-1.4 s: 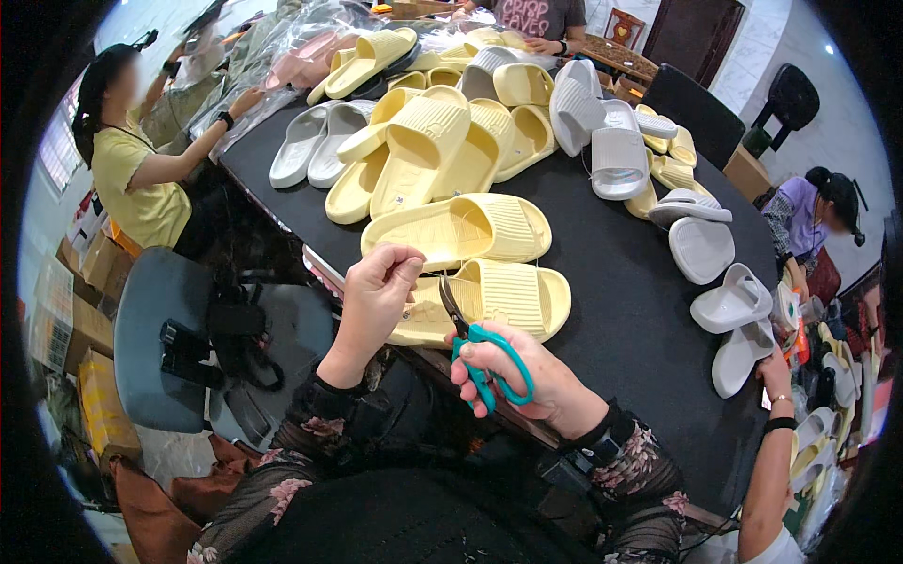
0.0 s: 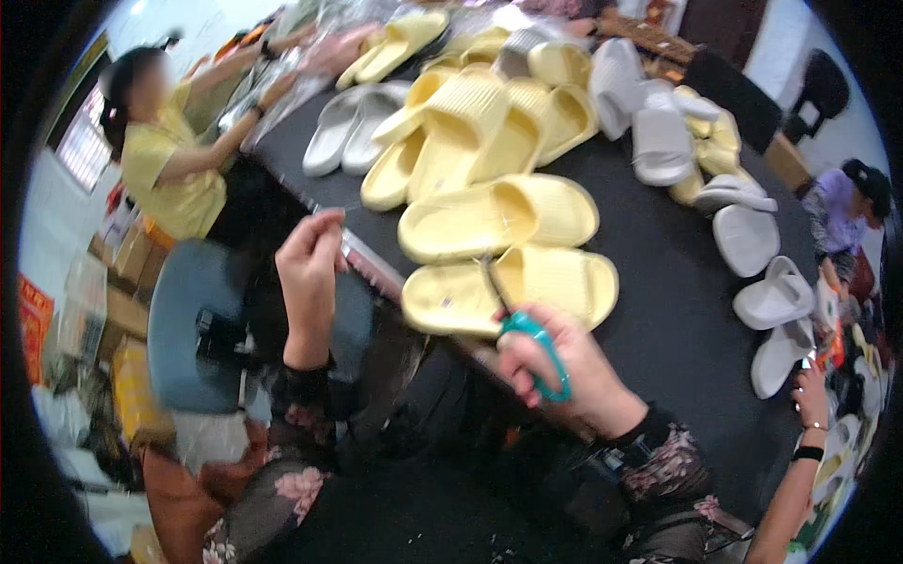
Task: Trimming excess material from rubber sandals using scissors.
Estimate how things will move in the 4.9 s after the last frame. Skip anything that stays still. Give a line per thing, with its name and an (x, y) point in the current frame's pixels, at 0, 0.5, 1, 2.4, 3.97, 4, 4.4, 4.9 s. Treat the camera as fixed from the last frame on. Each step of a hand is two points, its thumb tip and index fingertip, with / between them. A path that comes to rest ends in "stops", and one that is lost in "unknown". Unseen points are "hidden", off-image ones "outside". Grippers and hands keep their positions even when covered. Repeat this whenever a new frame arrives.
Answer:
teal-handled scissors: (519, 333) (540, 319) (581, 282) (871, 370) (845, 296) (845, 296) (842, 282) (833, 284)
pair of yellow rubber sandals: (505, 254) (505, 254) (505, 254) (707, 384) (759, 354) stops
pair of yellow rubber sandals: hidden hidden hidden hidden (615, 76) (615, 76) (617, 80) (611, 112)
left hand: (335, 231)/(343, 213) (322, 331)/(323, 327) (365, 262)/(358, 231) (791, 304)/(794, 287) (601, 77)/(597, 52) (605, 78)/(597, 49) (620, 82)/(615, 58) (621, 112)/(610, 104)
right hand: (504, 340)/(498, 322) (519, 326)/(513, 304) (561, 290)/(555, 259) unknown

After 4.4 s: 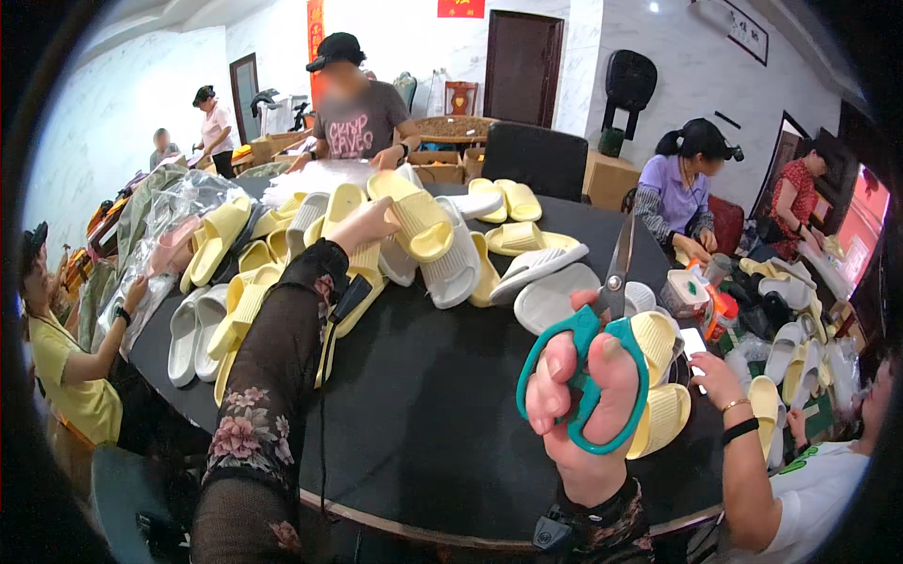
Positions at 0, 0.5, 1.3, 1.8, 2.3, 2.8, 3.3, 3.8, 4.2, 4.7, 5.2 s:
teal-handled scissors: (598, 341) (583, 353) (405, 396) (383, 412) (372, 436) (363, 442) (366, 447) (368, 448) (362, 444) (361, 441) (390, 416)
pair of yellow rubber sandals: (388, 226) (381, 267) (315, 352) (308, 425) (320, 441) (320, 446) (248, 429) (255, 426) (285, 432) (301, 437) (285, 404)
left hand: (391, 226)/(384, 202) (390, 263)/(382, 257) (279, 352)/(285, 335) (270, 449)/(274, 424) (296, 466)/(302, 443) (292, 455)/(302, 449) (220, 456)/(224, 427) (231, 455)/(234, 425) (262, 464)/(276, 448) (284, 472)/(298, 458) (248, 422)/(257, 390)
right hand: (604, 333)/(567, 298) (592, 334)/(555, 300) (391, 410)/(396, 363) (372, 427)/(374, 387) (363, 449)/(360, 411) (357, 461)/(349, 414) (378, 458)/(368, 426) (378, 459)/(369, 427) (377, 455)/(367, 420) (372, 453)/(365, 418) (370, 432)/(377, 393)

